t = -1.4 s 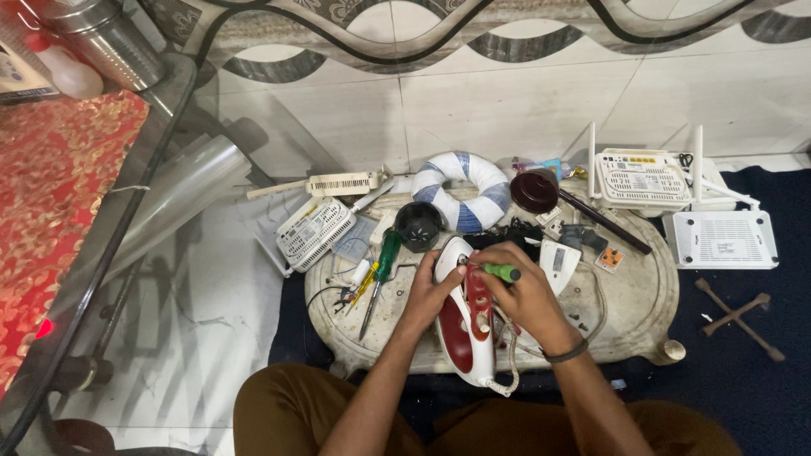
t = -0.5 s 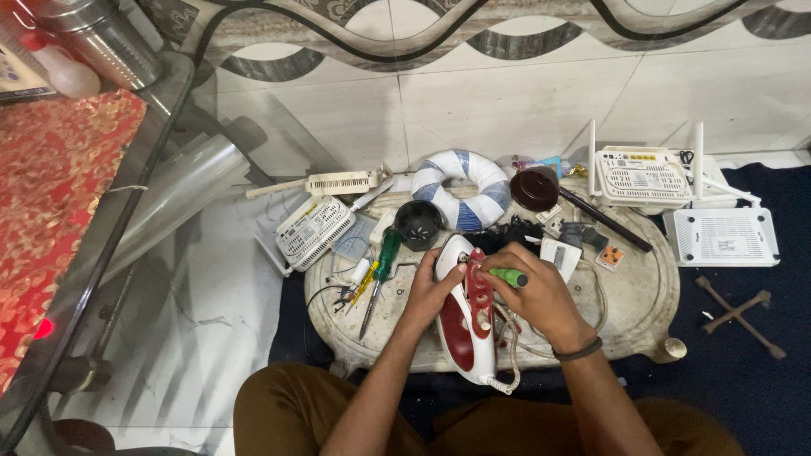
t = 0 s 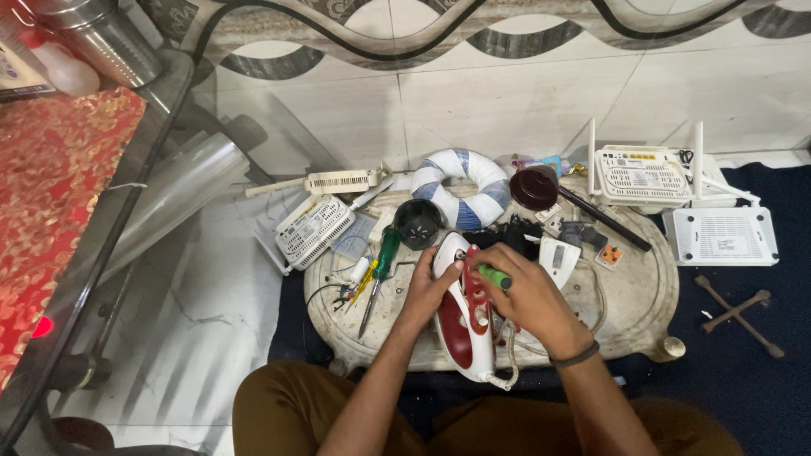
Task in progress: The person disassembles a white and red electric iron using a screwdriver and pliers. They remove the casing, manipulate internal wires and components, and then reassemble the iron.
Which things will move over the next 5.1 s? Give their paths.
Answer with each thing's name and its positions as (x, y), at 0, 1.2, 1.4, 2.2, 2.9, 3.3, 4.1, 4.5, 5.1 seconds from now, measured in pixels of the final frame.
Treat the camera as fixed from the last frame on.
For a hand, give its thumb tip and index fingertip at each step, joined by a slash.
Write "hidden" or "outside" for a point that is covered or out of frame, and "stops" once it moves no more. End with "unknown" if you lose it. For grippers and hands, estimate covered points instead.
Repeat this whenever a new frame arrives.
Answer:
light green handled screwdriver: (490, 274) (488, 273) (489, 275) (485, 267) (477, 259) hidden hidden hidden hidden
right hand: (478, 277)/(475, 261) (469, 277)/(478, 261) (471, 279)/(477, 264) (478, 272)/(480, 253) (469, 267)/(496, 274) (484, 269)/(491, 273) (485, 273)/(492, 274) (465, 273)/(484, 271) (498, 281)/(507, 284)

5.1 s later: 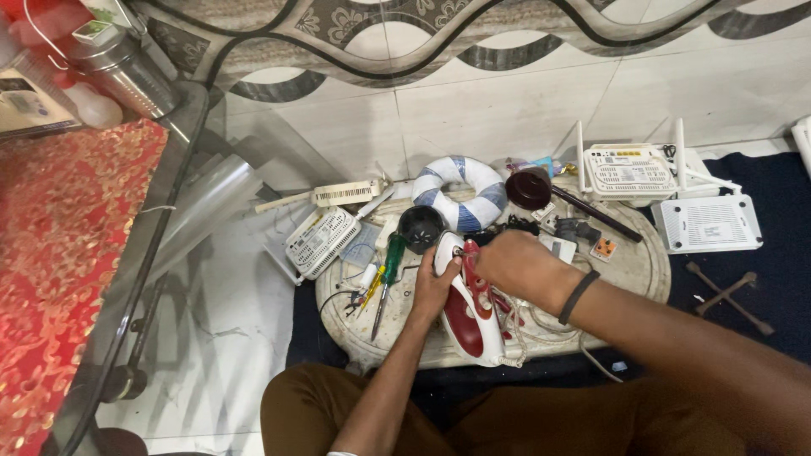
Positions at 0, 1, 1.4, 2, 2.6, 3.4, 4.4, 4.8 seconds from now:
right hand: (497, 268)/(505, 271) (487, 266)/(501, 268) (508, 281)/(513, 271) (483, 264)/(495, 288) (495, 282)/(500, 271) (489, 267)/(493, 293) (483, 269)/(499, 290) (500, 280)/(506, 280)

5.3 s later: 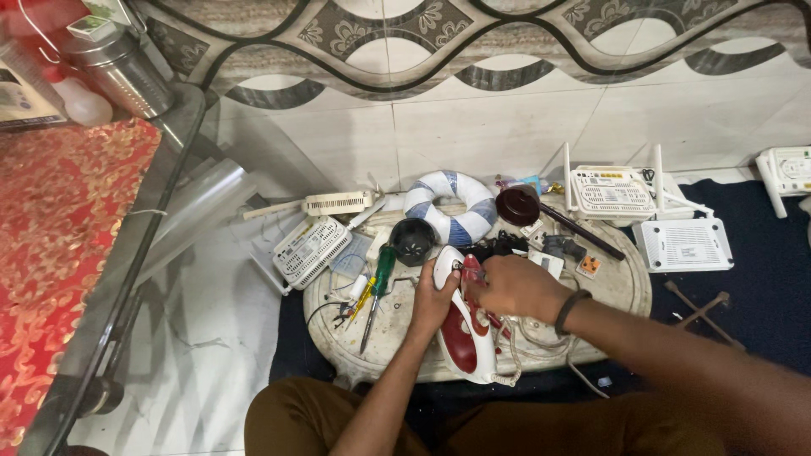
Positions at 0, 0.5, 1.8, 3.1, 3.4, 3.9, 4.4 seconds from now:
white and red iron body: (465, 322) (467, 319) (461, 320) (444, 319) (448, 298) (438, 285) (394, 273)
dark grey iron soleplate: hidden hidden hidden (478, 296) (490, 274) (494, 270) (499, 271)
left hand: (457, 274)/(449, 262) (456, 274)/(441, 257) (448, 269)/(440, 257) (406, 261)/(433, 266) (406, 262)/(438, 276) (420, 279)/(419, 259) (371, 279)/(376, 257)
right hand: (471, 287)/(498, 296) (478, 288)/(501, 291) (506, 256)/(518, 251) (476, 287)/(460, 294) (493, 274)/(474, 280) (507, 268)/(488, 269) (518, 273)/(491, 267)

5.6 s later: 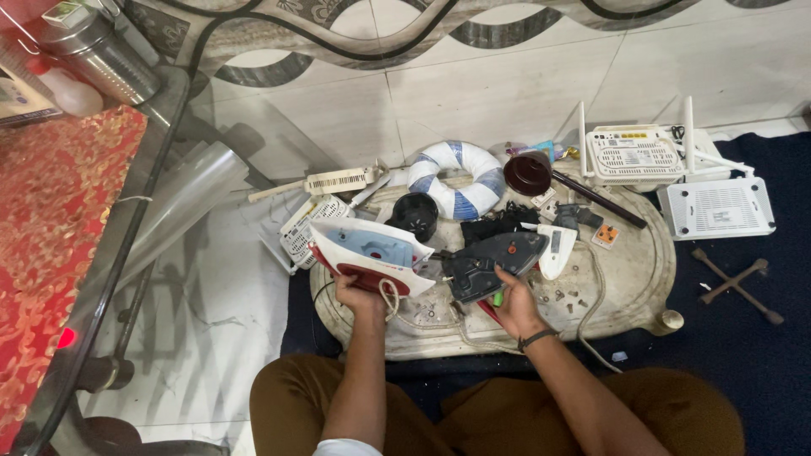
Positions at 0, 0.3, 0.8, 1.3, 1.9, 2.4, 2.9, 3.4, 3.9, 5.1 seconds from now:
white and red iron body: (369, 260) (369, 265) (367, 267) (357, 269) (351, 280) stops
dark grey iron soleplate: (493, 266) (488, 270) (484, 274) (471, 280) (477, 278) (467, 269) (464, 268) (471, 278) (471, 291) (456, 293)
light green handled screwdriver: (498, 298) (498, 298) (498, 298) (498, 298) (498, 298) (494, 296) (489, 294) (524, 270) (527, 274) (510, 281)
red handled pliers: (489, 310) hidden hidden hidden hidden hidden (480, 291) (504, 243) (508, 247) (501, 256)
left hand: (352, 276)/(343, 252) (352, 283)/(340, 257) (349, 277)/(336, 265) (348, 268)/(319, 278) (473, 317)/(456, 251) (464, 310)/(445, 245) (459, 312)/(443, 246) (461, 316)/(453, 252) (455, 328)/(461, 263) (469, 321)/(465, 272)
right hand: (498, 270)/(499, 257) (489, 275)/(487, 266) (483, 278)/(485, 268) (469, 290)/(475, 287) (463, 300)/(469, 284) (470, 306)/(484, 277) (481, 309)/(491, 283) (504, 280)/(526, 257) (515, 285)/(529, 253) (499, 289)/(502, 282)

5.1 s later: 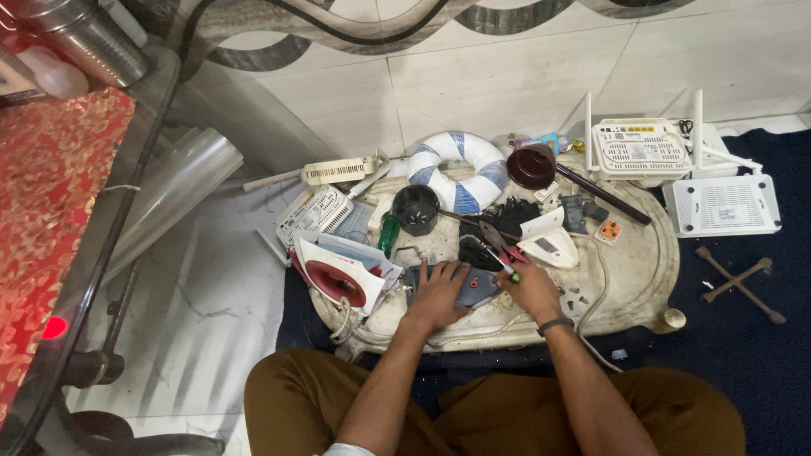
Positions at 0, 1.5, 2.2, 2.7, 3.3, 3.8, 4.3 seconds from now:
light green handled screwdriver: (512, 275) (536, 243) (522, 248) (521, 248) (508, 255) (501, 259) (504, 263)
red handled pliers: (503, 250) (522, 248) stops
left hand: (469, 315)/(466, 265) (479, 313)/(479, 272) (479, 308)/(480, 271) (479, 309)/(480, 271) (479, 309)/(479, 271) (497, 285)/(496, 273) (497, 279)/(504, 273)
right hand: (499, 283)/(503, 276) (521, 247)/(528, 248) (510, 250)/(520, 251) (508, 252)/(517, 251) (493, 263)/(514, 266) (491, 268)/(495, 267) (494, 259)/(502, 246)

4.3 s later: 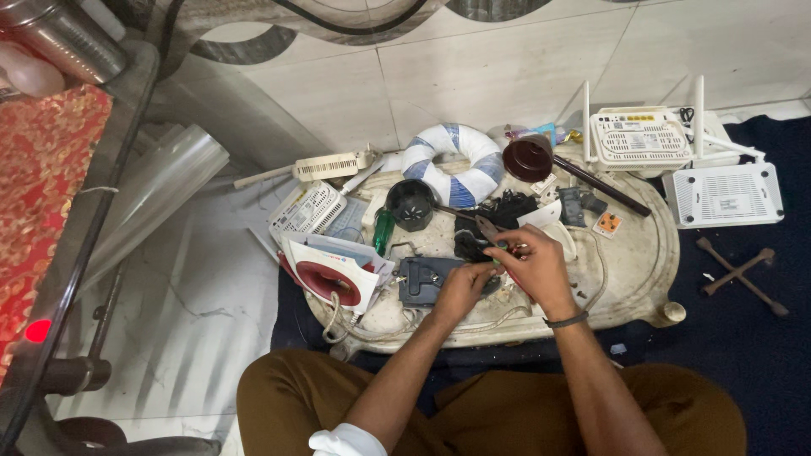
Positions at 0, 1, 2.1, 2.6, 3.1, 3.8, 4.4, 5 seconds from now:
right hand: (489, 252)/(497, 238) (499, 229)/(494, 256) (500, 229)/(499, 257) (500, 229)/(501, 260) (498, 234)/(513, 264) (495, 228)/(496, 259) (493, 228)/(490, 243) (485, 243)/(501, 270)

